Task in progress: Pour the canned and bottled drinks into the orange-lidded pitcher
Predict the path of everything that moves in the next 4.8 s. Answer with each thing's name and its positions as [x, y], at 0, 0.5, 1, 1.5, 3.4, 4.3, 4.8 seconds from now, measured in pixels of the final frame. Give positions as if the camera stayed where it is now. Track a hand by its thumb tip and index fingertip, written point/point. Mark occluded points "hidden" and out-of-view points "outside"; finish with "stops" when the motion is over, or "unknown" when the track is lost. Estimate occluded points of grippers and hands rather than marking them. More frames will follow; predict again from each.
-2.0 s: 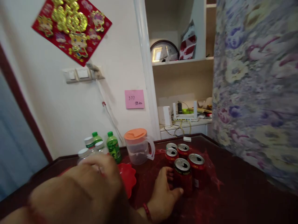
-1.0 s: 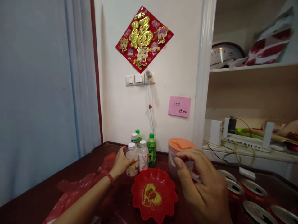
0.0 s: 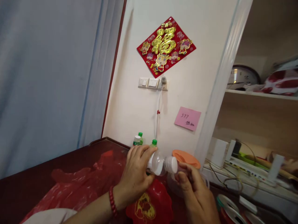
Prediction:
clear plastic bottle with yellow-patterned label: [155, 162] [154, 168] [151, 168] [155, 170] [150, 168] [156, 182] [154, 183]
white bottle cap: [172, 165] [173, 173] [170, 174] [173, 175] hidden hidden hidden
clear pitcher with orange lid: [183, 166] [183, 166] [183, 166] [183, 166] [183, 166] [183, 166] [183, 173]
left hand: [150, 169]/[158, 150] [147, 174]/[160, 156] [144, 174]/[160, 156] [145, 176]/[161, 158] [155, 170]/[151, 155] [159, 190]/[158, 169] [160, 192]/[158, 171]
right hand: [180, 170]/[178, 166] [171, 175]/[172, 177] [171, 179]/[170, 170] [170, 178]/[169, 172] outside [206, 174]/[200, 175] [208, 182]/[201, 188]

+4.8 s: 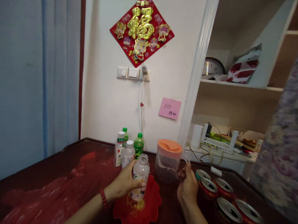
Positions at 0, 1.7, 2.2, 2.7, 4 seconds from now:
clear pitcher with orange lid: [168, 161] hidden [155, 169] hidden [148, 165]
left hand: [146, 185]/[144, 164] [143, 195]/[142, 171] [144, 195]/[141, 173] stops

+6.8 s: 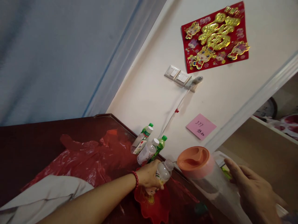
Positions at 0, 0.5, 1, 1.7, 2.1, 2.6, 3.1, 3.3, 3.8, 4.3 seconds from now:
clear pitcher with orange lid: [207, 179] [208, 179] [208, 178] [211, 178] [211, 178] [213, 178] stops
right hand: [226, 159]/[224, 169] [225, 159]/[225, 169] [226, 159]/[225, 168] [228, 158]/[231, 173] [229, 158]/[231, 172] [229, 158]/[231, 169] stops

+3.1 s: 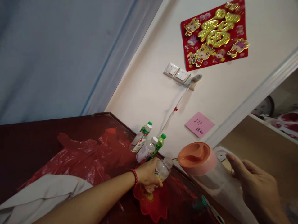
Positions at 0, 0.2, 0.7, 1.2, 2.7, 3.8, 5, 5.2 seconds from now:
clear pitcher with orange lid: [210, 175] [211, 176] [211, 175] [212, 175] [214, 173] [208, 175] [202, 192] [201, 195]
left hand: [161, 189]/[161, 167] [161, 189]/[160, 167] [161, 190]/[160, 167] [161, 189]/[161, 168] [161, 190]/[160, 168] [161, 189]/[161, 167] [161, 184]/[162, 167] [161, 183]/[162, 165]

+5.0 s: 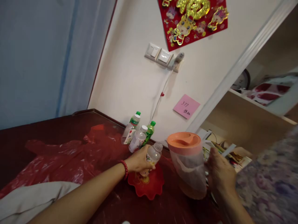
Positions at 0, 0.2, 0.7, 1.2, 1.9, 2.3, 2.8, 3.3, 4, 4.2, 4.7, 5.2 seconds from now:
white bottle cap: [126, 222] [126, 222] [126, 222] [126, 222] [126, 222] [126, 222] [146, 192] [158, 142] stops
clear pitcher with orange lid: [189, 167] [189, 170] [186, 170] [189, 173] [198, 174] stops
left hand: [154, 169]/[153, 153] [154, 168]/[154, 151] [157, 165]/[156, 149] [156, 164]/[154, 148] [158, 163]/[156, 147] [159, 165]/[156, 148] [158, 164]/[156, 149] [157, 164]/[156, 149] [158, 165]/[157, 149] [157, 165]/[157, 149] [158, 164]/[158, 148] [158, 161]/[158, 147]

